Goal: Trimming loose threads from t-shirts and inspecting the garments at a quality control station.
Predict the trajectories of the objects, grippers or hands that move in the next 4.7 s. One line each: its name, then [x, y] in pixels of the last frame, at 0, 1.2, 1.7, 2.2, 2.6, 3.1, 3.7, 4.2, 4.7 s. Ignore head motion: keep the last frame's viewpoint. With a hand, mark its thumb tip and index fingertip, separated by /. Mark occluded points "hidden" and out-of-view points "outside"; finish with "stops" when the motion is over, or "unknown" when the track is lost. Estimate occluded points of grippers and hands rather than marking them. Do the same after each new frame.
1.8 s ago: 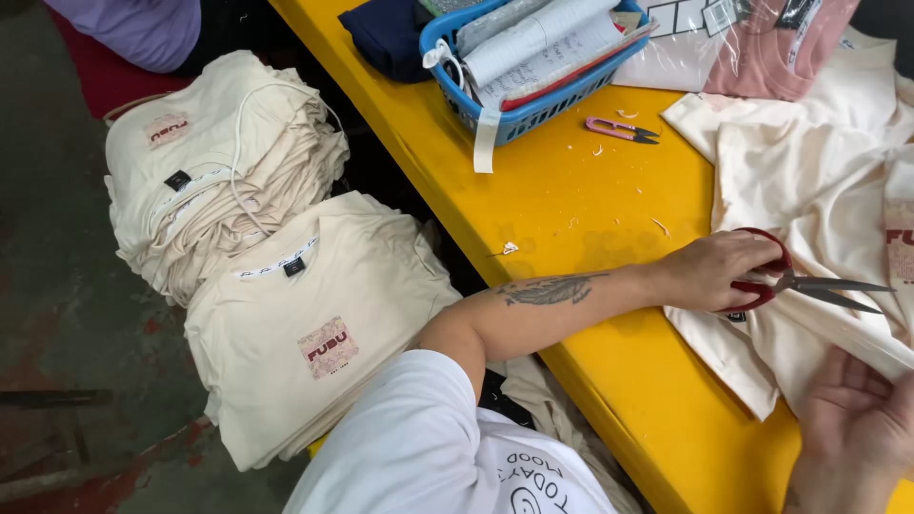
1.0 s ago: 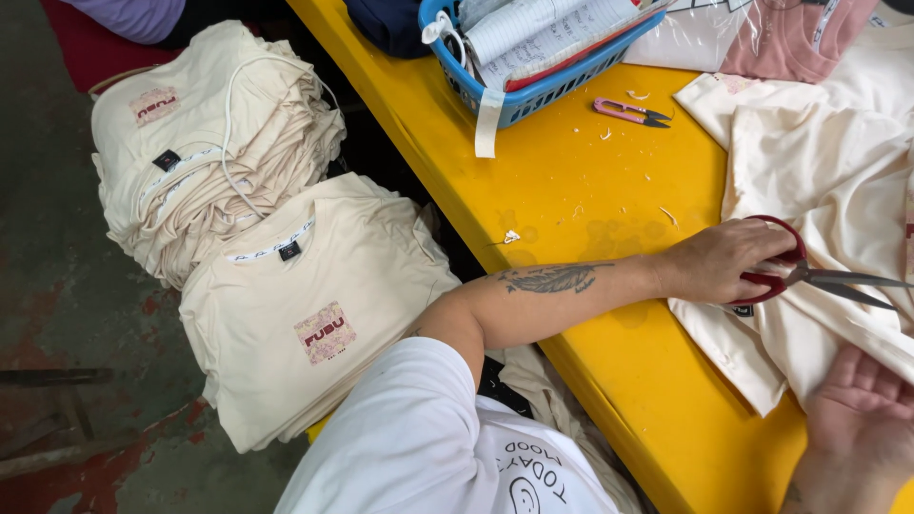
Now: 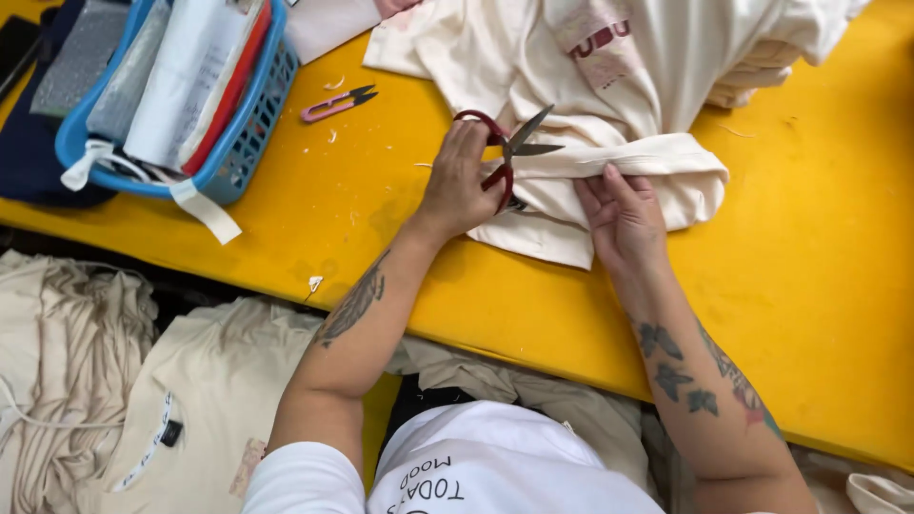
red-handled scissors: [507, 150] [549, 157] [548, 160] [544, 161] [548, 149] [560, 150] [552, 154] [542, 144] [540, 156]
left hand: [505, 176]/[504, 137] [507, 183]/[531, 148] [507, 180]/[529, 150] [502, 180]/[514, 161] [505, 174]/[524, 148] [513, 171]/[534, 145] [508, 173]/[520, 155] [502, 171]/[520, 141] [498, 180]/[518, 151]
right hand: [605, 165]/[613, 155] [608, 166]/[622, 155] [605, 165]/[617, 155] [604, 161]/[614, 153] [621, 154]/[634, 148] [609, 160]/[624, 147] [607, 160]/[620, 148] [647, 146]/[654, 139] [616, 157]/[627, 144]

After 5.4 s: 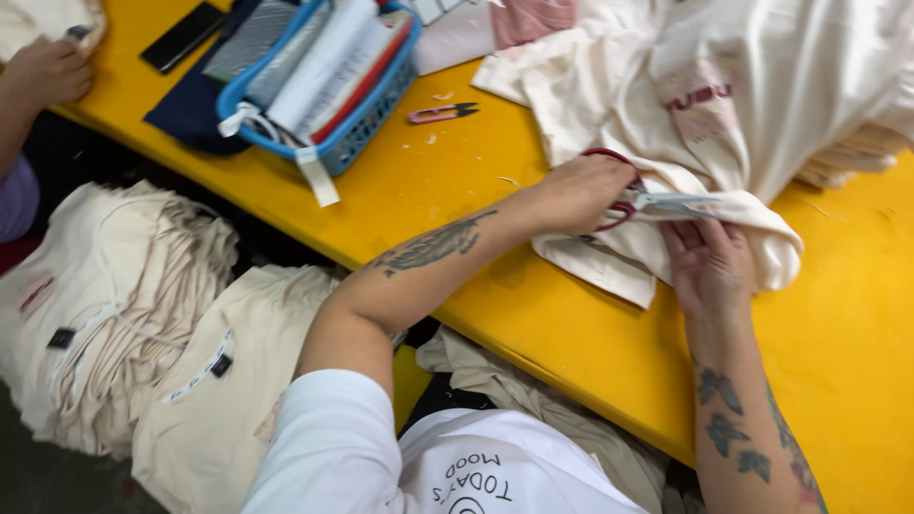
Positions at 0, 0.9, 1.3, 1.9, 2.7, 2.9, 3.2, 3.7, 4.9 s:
red-handled scissors: [638, 200] [602, 166] [600, 166] [592, 161] [602, 167] [609, 178] [612, 192] [615, 195] [600, 187]
cream FUBU t-shirt: [693, 146] [680, 144] [670, 145] [661, 138] [705, 143] stops
left hand: [613, 208]/[628, 184] [594, 188]/[588, 165] [591, 188]/[584, 164] [583, 184]/[574, 175] [594, 197]/[598, 159] [584, 205]/[605, 165] [572, 208]/[604, 175] [574, 207]/[602, 182] [561, 200]/[590, 171]
right hand: [699, 208]/[706, 202] [715, 217]/[720, 192] [714, 210]/[716, 192] [717, 212]/[715, 201] [679, 212]/[697, 196] [675, 208]/[689, 199] [671, 211]/[684, 199] [665, 210]/[683, 195] [674, 205]/[686, 194]

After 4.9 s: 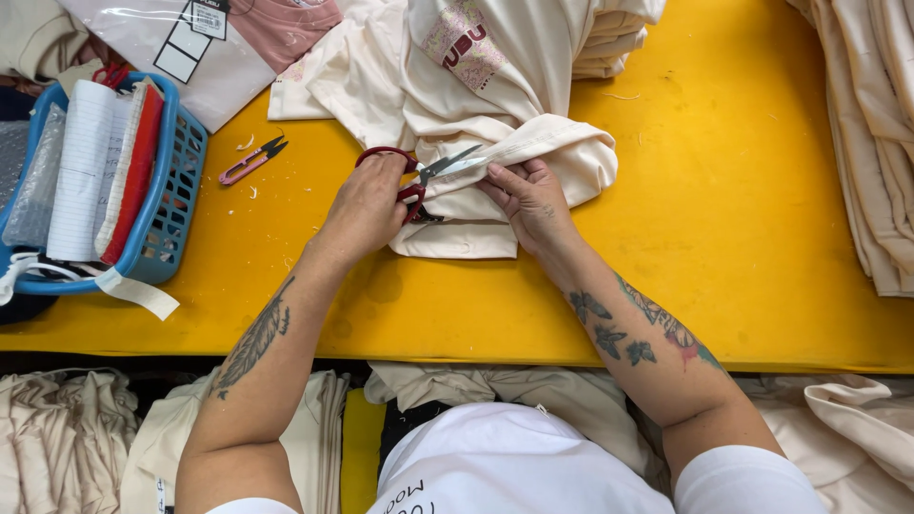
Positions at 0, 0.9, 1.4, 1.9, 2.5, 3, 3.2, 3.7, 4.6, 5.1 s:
red-handled scissors: [424, 176] [436, 181] [420, 220] [390, 331] [377, 350] [345, 284] [345, 276] [347, 283] [350, 272] [409, 275]
cream FUBU t-shirt: [488, 97] [477, 97] [479, 100] [460, 145] [442, 155] [457, 146] stops
left hand: [396, 205]/[407, 166] [429, 202]/[422, 180] [403, 231]/[399, 210] [364, 327]/[367, 311] [350, 346]/[354, 337] [358, 312]/[354, 287] [358, 302]/[352, 279] [361, 308]/[358, 285] [342, 300]/[339, 273] [381, 309]/[386, 273]
right hand: [490, 164]/[498, 148] [535, 140]/[524, 149] [564, 128]/[540, 146] [589, 203]/[583, 208] [481, 269]/[490, 250] [595, 154]/[593, 138] [582, 161]/[579, 149] [496, 229]/[498, 218] [474, 235]/[475, 224] [449, 249]/[461, 235]

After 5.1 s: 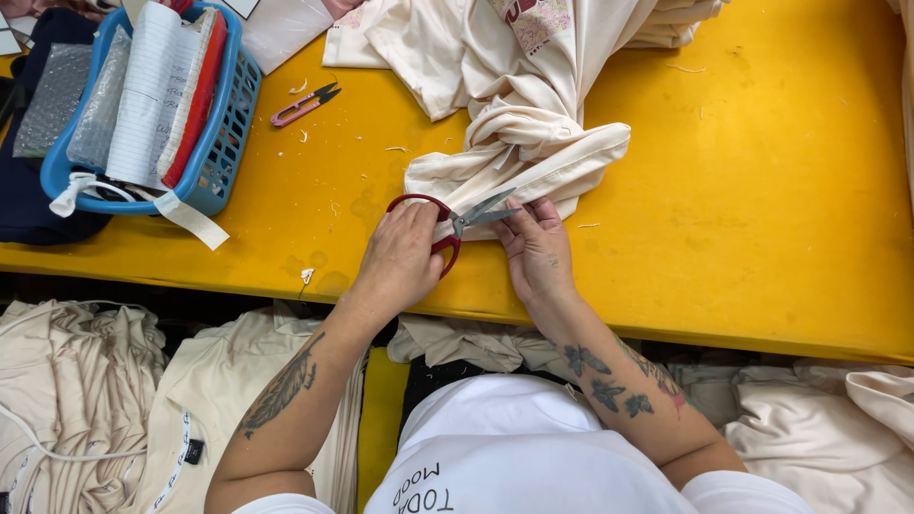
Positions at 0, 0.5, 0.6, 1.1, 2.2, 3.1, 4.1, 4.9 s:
red-handled scissors: [460, 223] [470, 212] [471, 209] [474, 206] [484, 196] [482, 197] [490, 195] [511, 189]
left hand: [429, 254]/[438, 219] [441, 242]/[446, 209] [443, 239]/[448, 207] [441, 236]/[449, 208] [451, 227]/[458, 195] [450, 225]/[457, 203] [453, 223]/[459, 203] [475, 222]/[480, 197]
right hand: [505, 198]/[518, 186] [519, 196]/[531, 180] [517, 197]/[529, 180] [512, 199]/[523, 181] [529, 186]/[539, 171] [550, 175]/[560, 160] [578, 167]/[581, 153] [550, 180]/[559, 163]

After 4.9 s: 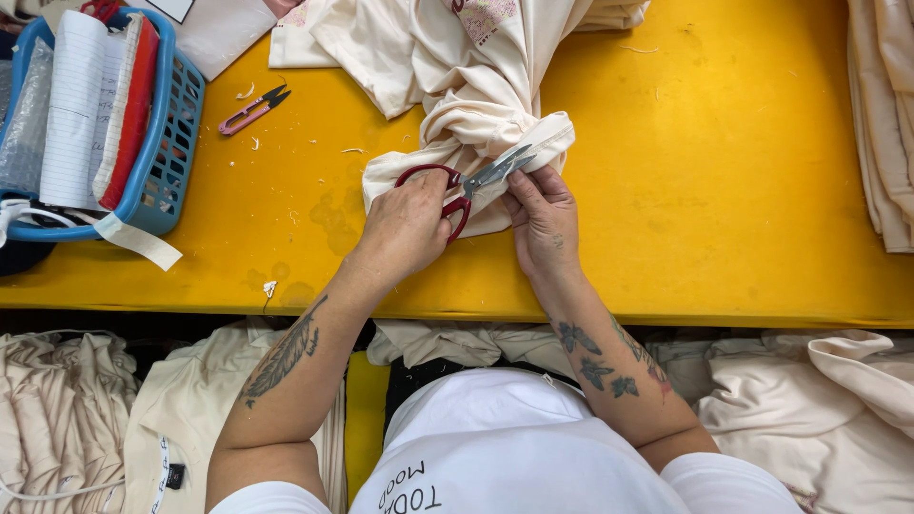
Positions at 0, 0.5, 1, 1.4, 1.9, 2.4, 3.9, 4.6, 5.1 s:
red-handled scissors: [470, 186] [387, 155] [265, 187] stops
cream FUBU t-shirt: [480, 83] [476, 88] [520, 101] [520, 101] [521, 107] [528, 104] [507, 114] [504, 119] [498, 119]
left hand: [439, 220]/[442, 194] [379, 194]/[370, 176] [269, 192]/[243, 185] [481, 371]/[524, 337] [553, 463]/[603, 449] [463, 154]/[465, 148] [382, 131]/[391, 134] [335, 130]/[339, 132] [280, 196]/[257, 182]
right hand: [511, 172]/[519, 154] [551, 189]/[551, 169] [770, 171]/[774, 155] [644, 148]/[631, 138] [586, 171]/[596, 161] [746, 137]/[726, 164] [515, 258]/[523, 222] [538, 242]/[530, 231] [519, 301]/[513, 265]

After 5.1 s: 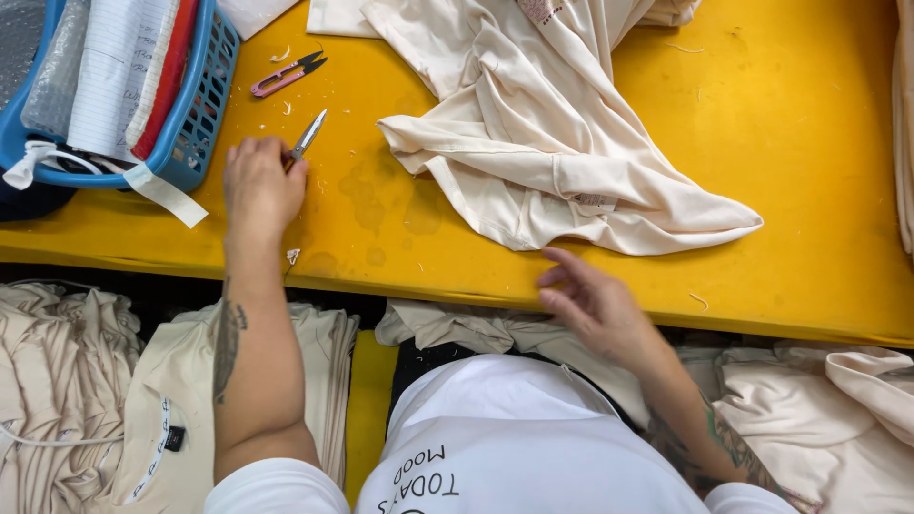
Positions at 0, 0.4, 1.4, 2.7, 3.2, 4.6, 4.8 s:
red-handled scissors: [294, 156] [295, 165] [493, 168] [499, 163] [494, 163] [285, 115] [279, 110]
cream FUBU t-shirt: [546, 100] [546, 93] [542, 84] [543, 77] [542, 77] [542, 66] [522, 61]
left hand: [307, 161]/[286, 145] [294, 187]/[268, 184] [461, 201]/[477, 156] [458, 193]/[476, 151] [453, 189]/[470, 148] [299, 146]/[275, 138] [287, 134]/[282, 131]
right hand: [547, 286]/[543, 250] [591, 193]/[640, 147] [585, 157]/[586, 154] [554, 169]/[571, 148] [550, 170]/[568, 147] outside outside

